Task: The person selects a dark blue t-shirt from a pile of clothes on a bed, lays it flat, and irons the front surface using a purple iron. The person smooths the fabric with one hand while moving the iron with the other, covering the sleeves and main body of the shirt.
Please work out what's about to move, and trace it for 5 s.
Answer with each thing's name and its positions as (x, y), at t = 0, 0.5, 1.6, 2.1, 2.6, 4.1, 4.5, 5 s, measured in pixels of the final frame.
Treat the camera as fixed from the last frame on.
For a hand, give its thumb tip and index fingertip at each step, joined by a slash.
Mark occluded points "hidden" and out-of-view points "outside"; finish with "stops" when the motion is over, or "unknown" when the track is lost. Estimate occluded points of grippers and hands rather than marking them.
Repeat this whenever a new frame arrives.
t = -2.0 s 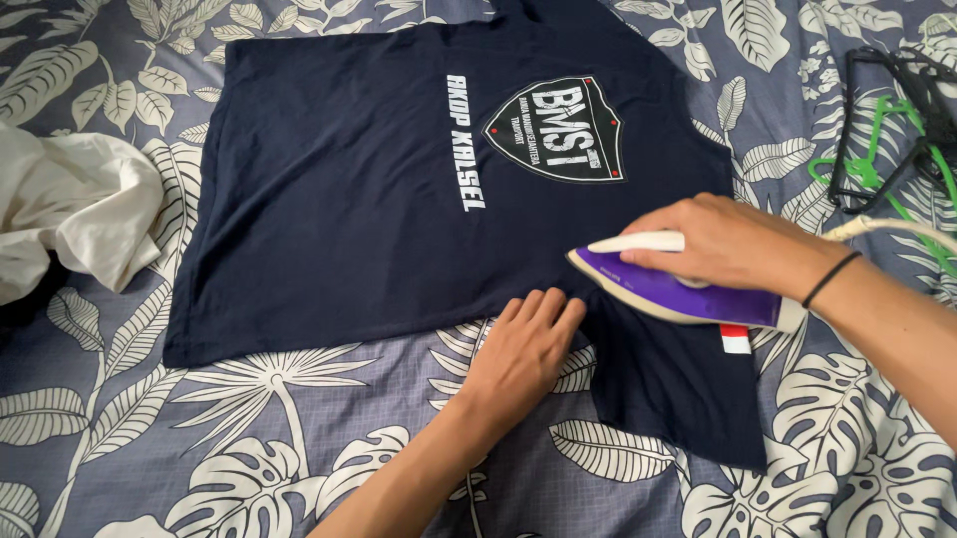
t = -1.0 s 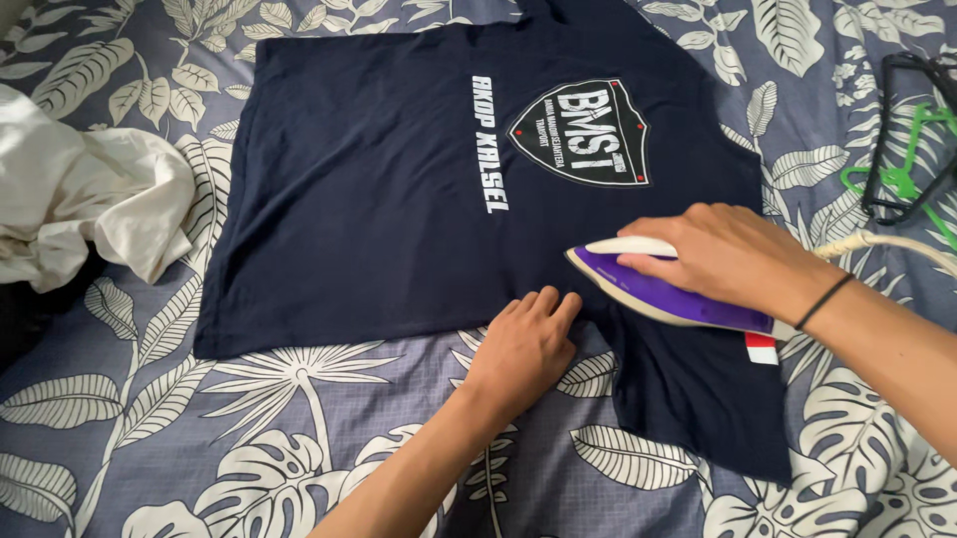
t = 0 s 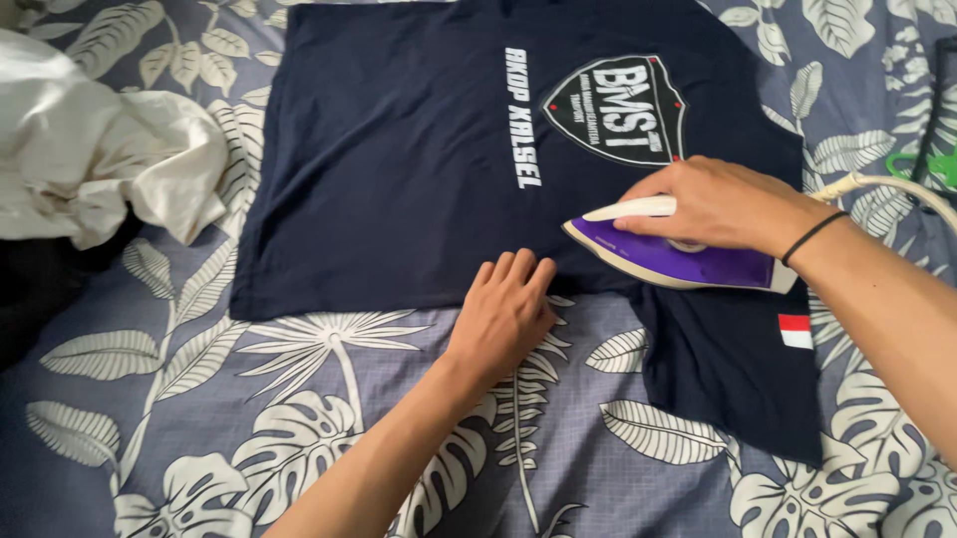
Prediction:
purple and white iron: (680, 251) (625, 258) (683, 262) (635, 221) (601, 168) (606, 253) (546, 244) (515, 199)
left hand: (542, 305)/(548, 269) (514, 301)/(511, 280) (533, 258)/(545, 212) (549, 271)/(554, 220) (546, 268)/(557, 220) (489, 297)/(497, 272) (490, 309)/(495, 291) (344, 221)/(334, 171)
right hand: (622, 226)/(625, 215) (566, 239)/(568, 224) (629, 231)/(635, 211) (599, 173)/(603, 151) (564, 114)/(576, 107) (544, 218)/(537, 199) (502, 206)/(501, 181) (473, 154)/(482, 144)

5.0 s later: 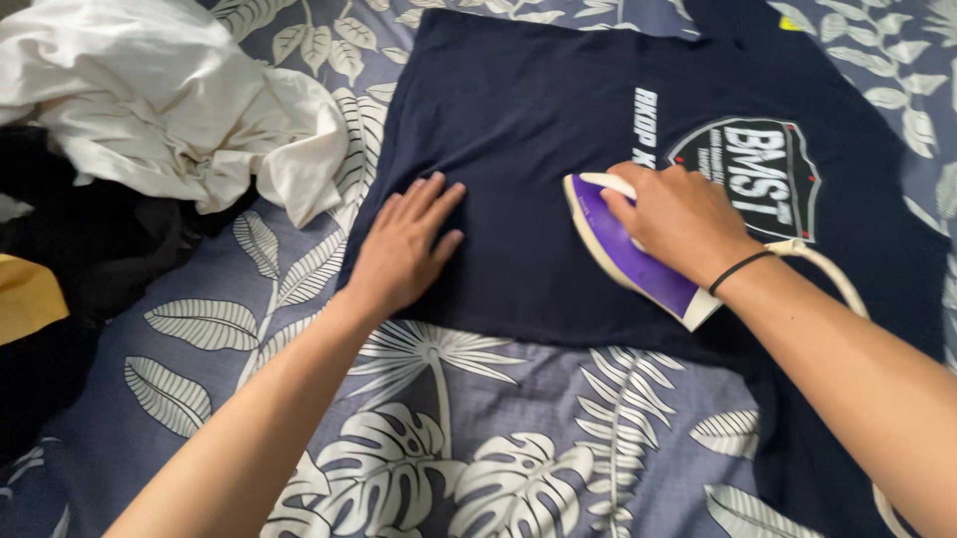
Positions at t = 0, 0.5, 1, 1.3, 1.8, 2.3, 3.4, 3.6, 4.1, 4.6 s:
purple and white iron: (640, 247) (650, 208) (621, 221) (587, 197) (557, 165) (499, 194) (481, 309) (508, 311) (596, 308) (529, 307)
left hand: (458, 237)/(458, 187) (422, 182)/(402, 132) (402, 138)/(417, 129) (388, 133)/(404, 122) (382, 130)/(404, 118) (382, 130)/(401, 117) (373, 207)/(353, 208) (381, 223)/(352, 229) (369, 254)/(349, 261) (364, 245)/(341, 225)
right hand: (607, 194)/(613, 184) (602, 157)/(610, 154) (559, 182)/(566, 177) (540, 152)/(550, 154) (505, 119)/(523, 116) (439, 164)/(453, 159) (417, 304)/(421, 279) (444, 304)/(449, 279) (531, 289)/(532, 271) (463, 283)/(472, 266)

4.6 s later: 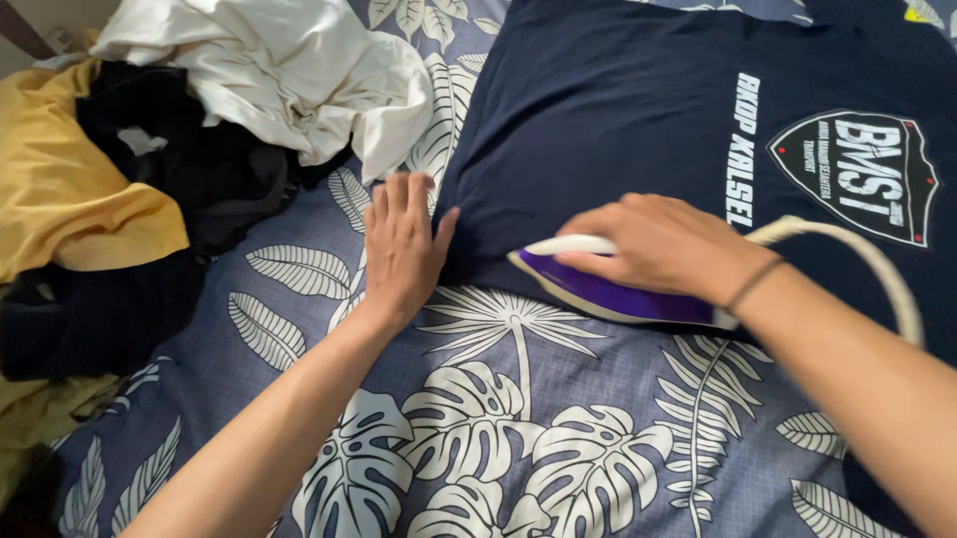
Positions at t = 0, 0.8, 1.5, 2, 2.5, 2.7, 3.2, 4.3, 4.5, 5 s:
purple and white iron: (622, 287) (684, 296) (748, 303) (708, 280) (719, 233) (735, 213) (754, 273) (885, 337) (854, 321) (796, 260)
left hand: (453, 212)/(433, 190) (503, 237)/(513, 185) (525, 239)/(540, 192) (594, 227)/(610, 170) (613, 241)/(623, 183) (633, 258)/(644, 201) (646, 312)/(652, 273) (703, 350)/(702, 336) (704, 356)/(701, 342) (706, 361)/(697, 344)
right hand: (558, 257)/(562, 241) (626, 269)/(630, 250) (687, 269)/(682, 251) (661, 241)/(678, 220) (683, 180)/(709, 172) (693, 157)/(715, 162) (699, 222)/(706, 217) (815, 294)/(813, 277) (792, 278)/(795, 260) (753, 205)/(775, 203)

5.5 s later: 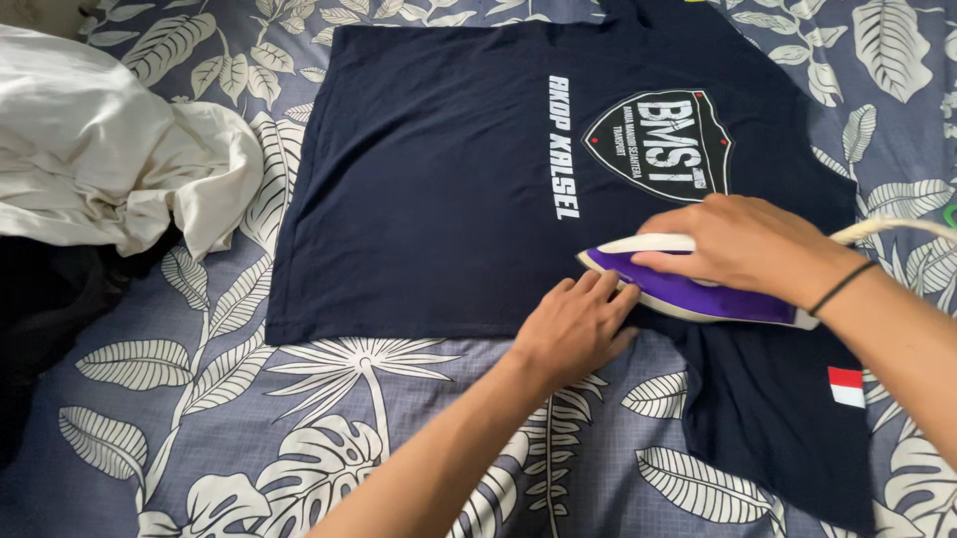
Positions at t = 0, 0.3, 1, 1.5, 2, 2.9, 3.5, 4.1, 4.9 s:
purple and white iron: (695, 284) (704, 280) (646, 213) (654, 206) (689, 271) (678, 254) (817, 306) (834, 273) (823, 235)
left hand: (626, 330)/(628, 294) (625, 342)/(628, 326) (626, 343)/(627, 329) (628, 341)/(628, 327) (623, 300)/(616, 287) (597, 268)/(579, 210) (601, 268)/(589, 212) (715, 329)/(720, 276) (680, 345)/(699, 322)
right hand: (633, 261)/(640, 242) (657, 243)/(667, 221) (606, 162)/(636, 158) (604, 159)/(624, 154) (629, 240)/(628, 226) (631, 211)/(657, 200) (762, 258)/(769, 245) (802, 211)/(825, 208) (788, 169)/(799, 170)

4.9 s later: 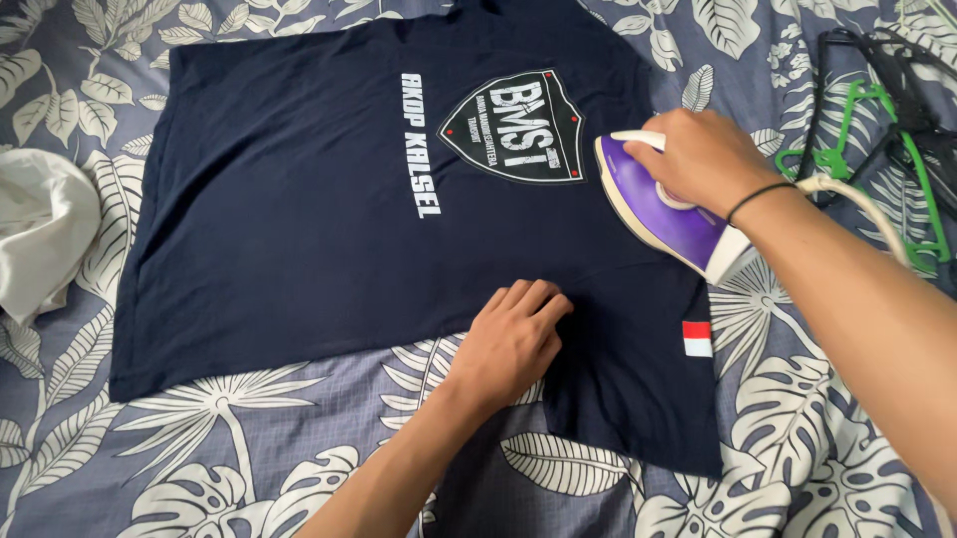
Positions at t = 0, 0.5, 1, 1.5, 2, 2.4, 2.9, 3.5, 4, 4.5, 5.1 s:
purple and white iron: (670, 206) (708, 260) (675, 322) (685, 375) (671, 332) (683, 405) (719, 350) (834, 164) (843, 177) (767, 201) (767, 201)
dark blue printed t-shirt: (419, 202) (419, 202) (419, 202) (419, 202) (419, 202) (419, 202) (419, 202) (419, 202) (419, 202) (438, 177) (450, 218)
left hand: (551, 333)/(565, 308) (550, 361)/(525, 363) (553, 367)/(527, 374) (528, 327)/(515, 328) (526, 329)/(515, 333) (524, 329)/(513, 331) (513, 323)/(498, 332) (426, 288)/(420, 291) (369, 257)/(363, 254) (240, 152)/(213, 128) (180, 135)/(160, 127)
right hand: (629, 148)/(643, 147) (650, 220)/(647, 208) (614, 303)/(594, 282) (633, 370)/(610, 335) (606, 314)/(601, 292) (628, 391)/(606, 369) (691, 336)/(672, 304) (890, 162)/(845, 199) (889, 160)/(889, 163) (653, 78)/(684, 52) (655, 83)/(687, 63)

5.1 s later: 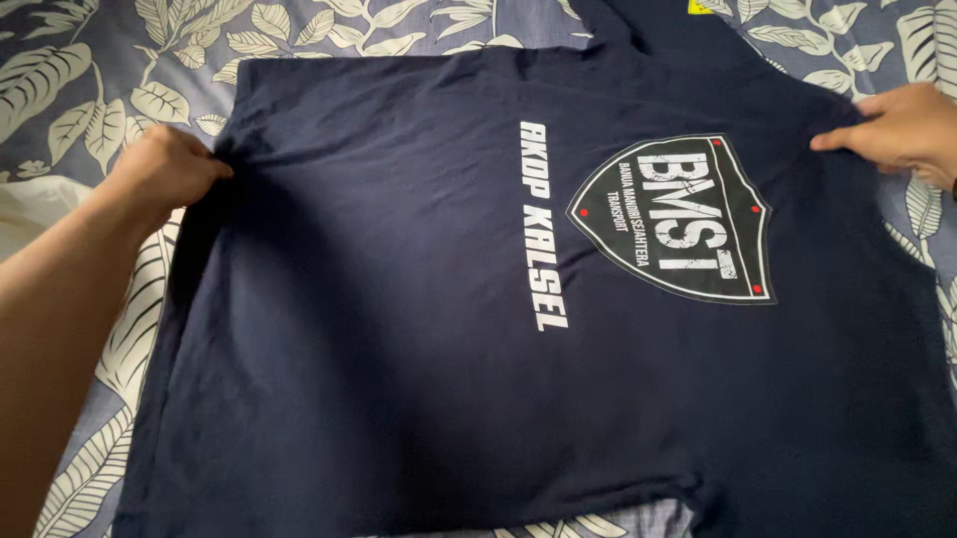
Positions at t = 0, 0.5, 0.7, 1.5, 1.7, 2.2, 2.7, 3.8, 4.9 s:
purple and white iron: outside outside outside outside outside outside outside outside (907, 370)
dark blue printed t-shirt: (538, 291) (545, 259) (548, 282) stops
left hand: (231, 176)/(209, 163) (259, 145)/(205, 98) (433, 251)/(424, 191) (619, 449)/(610, 373) (673, 503)/(663, 432) outside/(766, 516) (717, 426)/(727, 361) (724, 393)/(708, 316) (737, 349)/(734, 273)
right hand: (819, 147)/(862, 123) (785, 141)/(847, 66) (627, 287)/(645, 209) (933, 509)/(942, 429) outside outside outside outside (912, 296)/(908, 283)

